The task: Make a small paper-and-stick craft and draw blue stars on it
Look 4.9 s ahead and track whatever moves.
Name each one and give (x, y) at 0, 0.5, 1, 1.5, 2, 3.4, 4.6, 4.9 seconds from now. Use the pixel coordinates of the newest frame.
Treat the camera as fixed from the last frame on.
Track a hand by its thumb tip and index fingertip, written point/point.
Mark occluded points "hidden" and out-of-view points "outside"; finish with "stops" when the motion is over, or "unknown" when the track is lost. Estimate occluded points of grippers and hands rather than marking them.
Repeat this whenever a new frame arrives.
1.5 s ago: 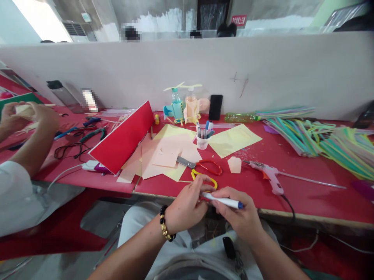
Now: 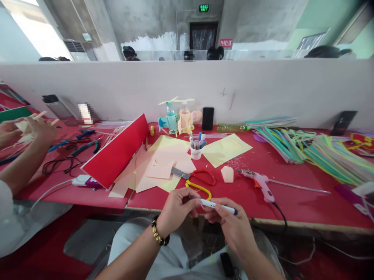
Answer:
white marker with blue end: (214, 205) (184, 164) (175, 158) (177, 159) (177, 159) (178, 160) (174, 161) (215, 159)
green plastic bottle: (233, 128) (233, 128) (233, 128) (230, 127) (226, 125) (245, 147) stops
peach paper wing cutout: (227, 174) (227, 174) (227, 174) (227, 174) (227, 174) (229, 184) (227, 187) (227, 188)
left hand: (202, 200)/(200, 200) (178, 164)/(178, 164) (169, 160)/(170, 159) (170, 160)/(171, 160) (170, 158)/(170, 158) (230, 200)/(230, 198) unknown
right hand: (216, 204)/(214, 201) (219, 196)/(213, 186) (236, 143)/(236, 138) (223, 128)/(224, 124) (224, 128)/(219, 122) (253, 179)/(244, 171) (172, 164)/(172, 158) (220, 167)/(212, 157)

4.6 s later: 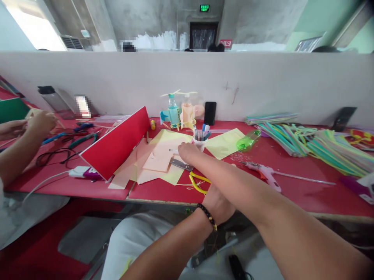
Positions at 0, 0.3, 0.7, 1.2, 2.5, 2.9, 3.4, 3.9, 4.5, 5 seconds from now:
white marker with blue end: (178, 152) (223, 144) (292, 224) (291, 219) (254, 176) (257, 176) (257, 179) (255, 180) stops
peach paper wing cutout: (233, 177) (233, 177) (241, 179) (241, 179) (237, 175) (236, 175) (232, 174) stops
right hand: (175, 155)/(175, 149) (228, 153)/(219, 144) (293, 231)/(279, 221) (282, 216)/(273, 216) (245, 177)/(241, 175) (250, 176)/(245, 174) (247, 179)/(247, 180) stops

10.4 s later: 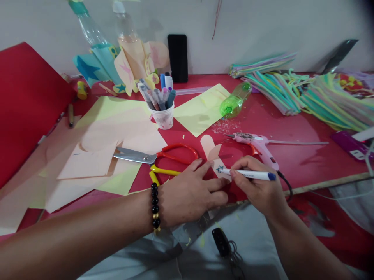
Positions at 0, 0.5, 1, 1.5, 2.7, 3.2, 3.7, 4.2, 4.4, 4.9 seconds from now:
white marker with blue end: (248, 173) (254, 173) (253, 173) (248, 174) (250, 173) (250, 171) (250, 171) (252, 171) (253, 171) (256, 173)

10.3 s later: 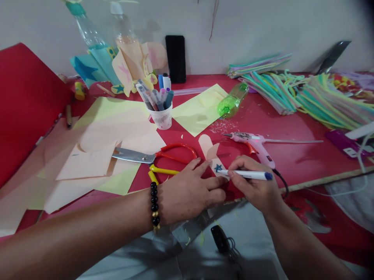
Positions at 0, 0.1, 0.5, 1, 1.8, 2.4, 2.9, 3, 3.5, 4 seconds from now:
white marker with blue end: (245, 174) (246, 175) (247, 172) (248, 171) (243, 171) (243, 172) (254, 172) (252, 171) (247, 172) (252, 173)
right hand: (231, 171)/(232, 175) (231, 173)/(232, 177) (232, 169)/(234, 173) (234, 168)/(235, 172) (229, 169)/(230, 172) (228, 170)/(229, 172) (239, 167)/(240, 171) (236, 168)/(237, 172) (232, 169)/(234, 172) (237, 169)/(239, 174)

